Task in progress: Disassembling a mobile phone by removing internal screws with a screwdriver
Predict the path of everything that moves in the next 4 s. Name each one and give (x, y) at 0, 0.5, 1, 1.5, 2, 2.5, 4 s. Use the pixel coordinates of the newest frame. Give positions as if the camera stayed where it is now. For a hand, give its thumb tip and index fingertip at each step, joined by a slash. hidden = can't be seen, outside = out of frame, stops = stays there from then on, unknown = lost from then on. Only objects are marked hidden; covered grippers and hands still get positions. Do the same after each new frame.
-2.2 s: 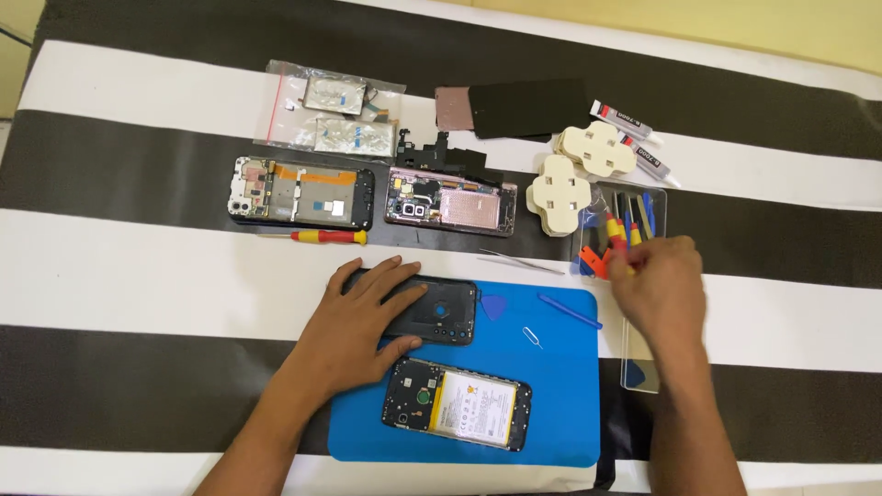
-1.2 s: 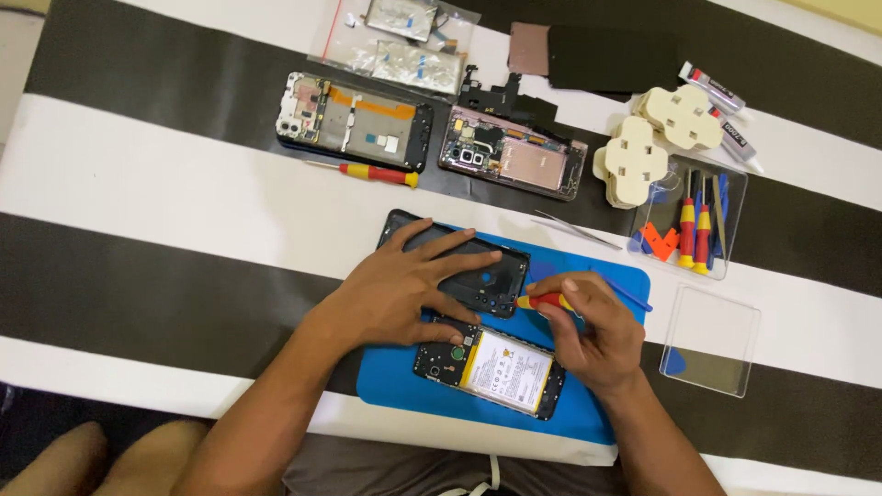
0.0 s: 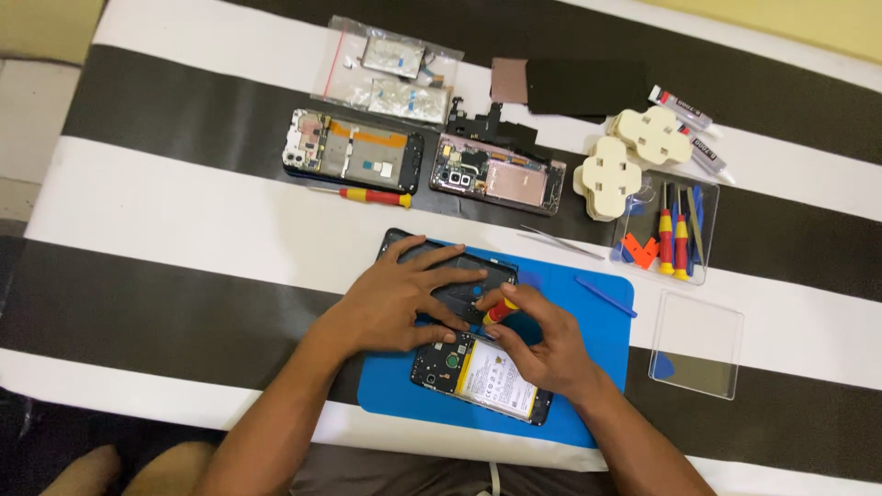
red and yellow screwdriver: (498, 313) (549, 286) (526, 298) (537, 298) (492, 322) (492, 320) (482, 335)
right hand: (495, 321)/(504, 277) (549, 294)/(580, 244) (514, 306)/(530, 267) (520, 307)/(548, 268) (482, 331)/(498, 295) (483, 328)/(501, 291) (496, 333)/(483, 327)

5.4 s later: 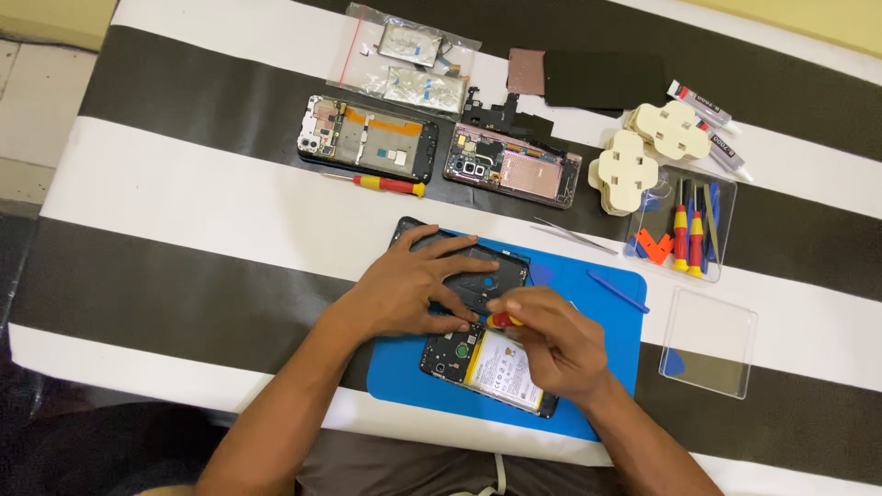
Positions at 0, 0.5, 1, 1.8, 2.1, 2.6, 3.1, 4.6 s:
red and yellow screwdriver: (499, 320) (499, 319) (504, 319) (498, 317) (503, 308) (488, 319) (475, 307) (469, 299)
metal tweezers: (576, 236) (576, 236) (576, 236) (576, 236) (576, 236) (575, 236) (536, 324) (513, 320)
left hand: (465, 329)/(471, 321) (467, 329)/(472, 321) (466, 329)/(472, 321) (492, 334)/(500, 310) (498, 339)/(493, 308) (493, 345)/(490, 313) (487, 338)/(483, 308) (482, 326)/(470, 302)
right hand: (507, 323)/(505, 303) (499, 328)/(507, 297) (510, 317)/(513, 301) (497, 324)/(497, 298) (502, 314)/(508, 282) (576, 242)/(576, 229) (543, 331)/(530, 322) (503, 327)/(499, 323)

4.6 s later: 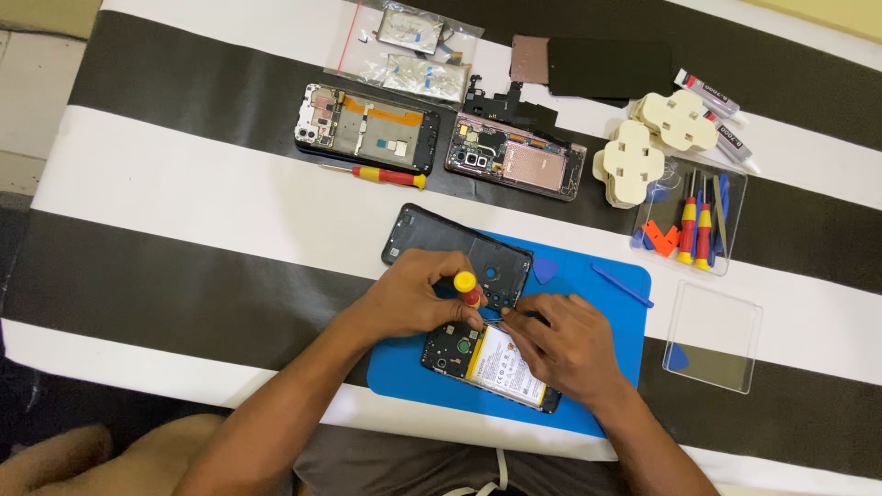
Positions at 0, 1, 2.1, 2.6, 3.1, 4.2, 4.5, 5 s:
red and yellow screwdriver: (470, 293) (470, 294) (469, 291) (469, 289) (467, 288) (443, 253) stops
metal tweezers: (515, 316) (514, 316) (513, 314) (514, 314) (517, 313) (567, 258) stops
left hand: (484, 321)/(471, 297) (483, 322)/(470, 297) (480, 324)/(467, 295) (481, 320)/(468, 294) (481, 319)/(468, 292) (463, 280)/(452, 267) stops
right hand: (505, 323)/(500, 319) (504, 323)/(500, 318) (503, 319)/(497, 318) (504, 320)/(498, 319) (514, 317)/(508, 314) (567, 260)/(565, 258) stops

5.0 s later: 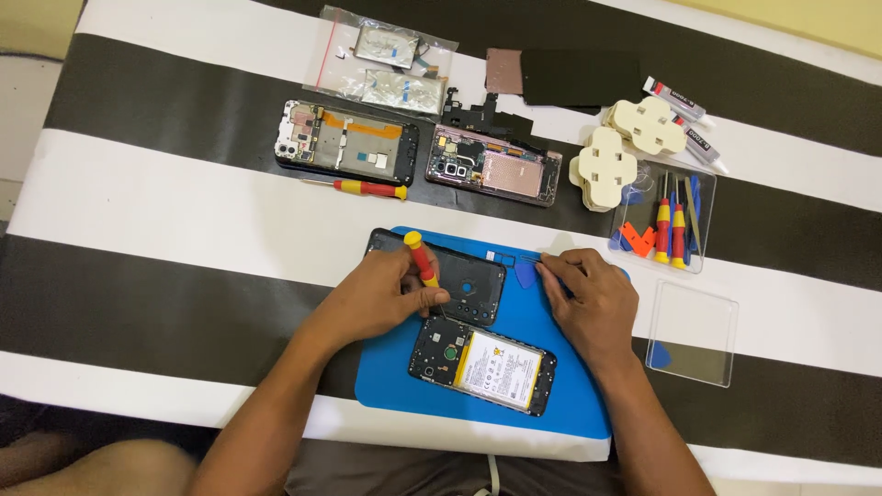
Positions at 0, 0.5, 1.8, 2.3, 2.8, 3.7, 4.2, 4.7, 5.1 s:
red and yellow screwdriver: (423, 265) (423, 268) (423, 268) (407, 254) (399, 247) (401, 249) (405, 253) (411, 255) (417, 255)
metal tweezers: (543, 259) (533, 262) (584, 270) (582, 271) (581, 271) (590, 278) (599, 284) (615, 287) (549, 250)
blue plastic pry stick: (594, 278) (594, 278) (594, 278) (594, 278) (594, 278) (594, 278) (594, 278) (601, 269) (537, 245)
left hand: (446, 293)/(439, 280) (446, 296)/(436, 281) (446, 295)/(436, 284) (436, 279)/(423, 272) (428, 271)/(415, 265) (427, 272)/(415, 265) (431, 273)/(419, 266) (439, 271)/(428, 267) (444, 275)/(430, 269)
right hand: (545, 261)/(543, 259) (533, 263)/(529, 260) (585, 271)/(584, 267) (582, 272)/(582, 269) (583, 277)/(583, 271) (603, 282)/(590, 281) (605, 290)/(602, 279) (610, 290)/(612, 282) (545, 256)/(546, 243)

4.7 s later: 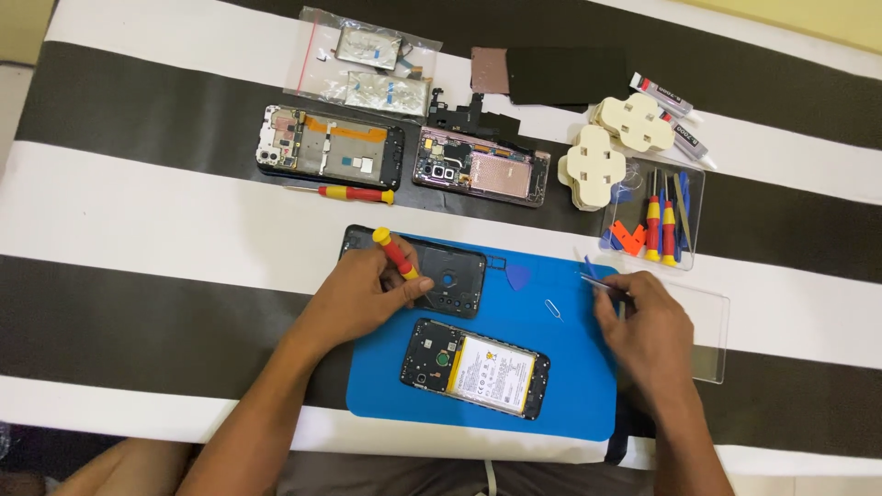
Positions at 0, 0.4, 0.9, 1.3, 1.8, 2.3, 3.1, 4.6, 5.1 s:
red and yellow screwdriver: (400, 260) (405, 260) (441, 282) (450, 277) (493, 292) (506, 297) (485, 318) (471, 336) (468, 337)
metal tweezers: (606, 287) (540, 252) (495, 304) (510, 290) hidden hidden (540, 307) stops
black phone back cover: (413, 271) (418, 271) (417, 266) (416, 268) (416, 268) (416, 268) (415, 274) (389, 264) (389, 264)
blue plastic pry stick: (591, 271) (527, 248) stops
left hand: (428, 277)/(417, 272) (433, 281)/(419, 274) (460, 312)/(456, 290) (463, 315)/(463, 285) (474, 337)/(482, 288) (451, 321)/(464, 303) (448, 333)/(449, 326) (477, 338)/(476, 332) (477, 347)/(481, 319)
right hand: (601, 290)/(603, 282) (535, 257)/(536, 245) (496, 308)/(489, 302) (505, 296)/(504, 286) (493, 298)/(496, 276) (509, 305)/(526, 254) (484, 331)/(501, 289) (474, 337)/(466, 329) (475, 343)/(466, 331)

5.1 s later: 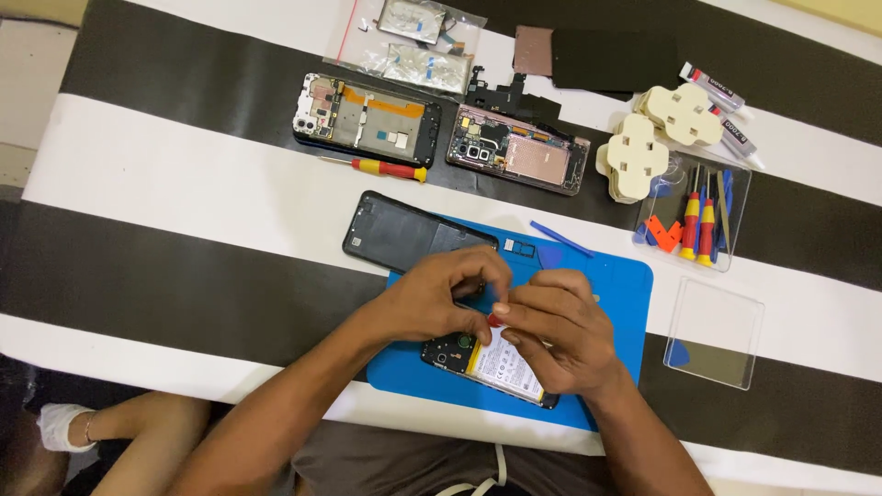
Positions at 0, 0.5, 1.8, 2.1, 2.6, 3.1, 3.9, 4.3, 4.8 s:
red and yellow screwdriver: (495, 320) (496, 318) (497, 315) (490, 314) (471, 294) (467, 281) (458, 262) (484, 310) (560, 286)
metal tweezers: (569, 296) (569, 296) (569, 296) (569, 296) (538, 300) (522, 311) (547, 313) stops
left hand: (503, 331)/(509, 303) (501, 319)/(508, 316) (499, 331)/(510, 317) (499, 343)/(498, 316) (488, 328)/(487, 301) (489, 313)/(482, 284) (483, 295)/(479, 267) (503, 342)/(496, 313) (450, 398)/(494, 312)
right hand: (503, 326)/(495, 313) (504, 329)/(497, 310) (509, 311)/(498, 308) (539, 289)/(533, 263) (535, 302)/(534, 298) (515, 314)/(512, 303) (601, 276)/(596, 264) (494, 327)/(491, 291) (559, 297)/(582, 252)

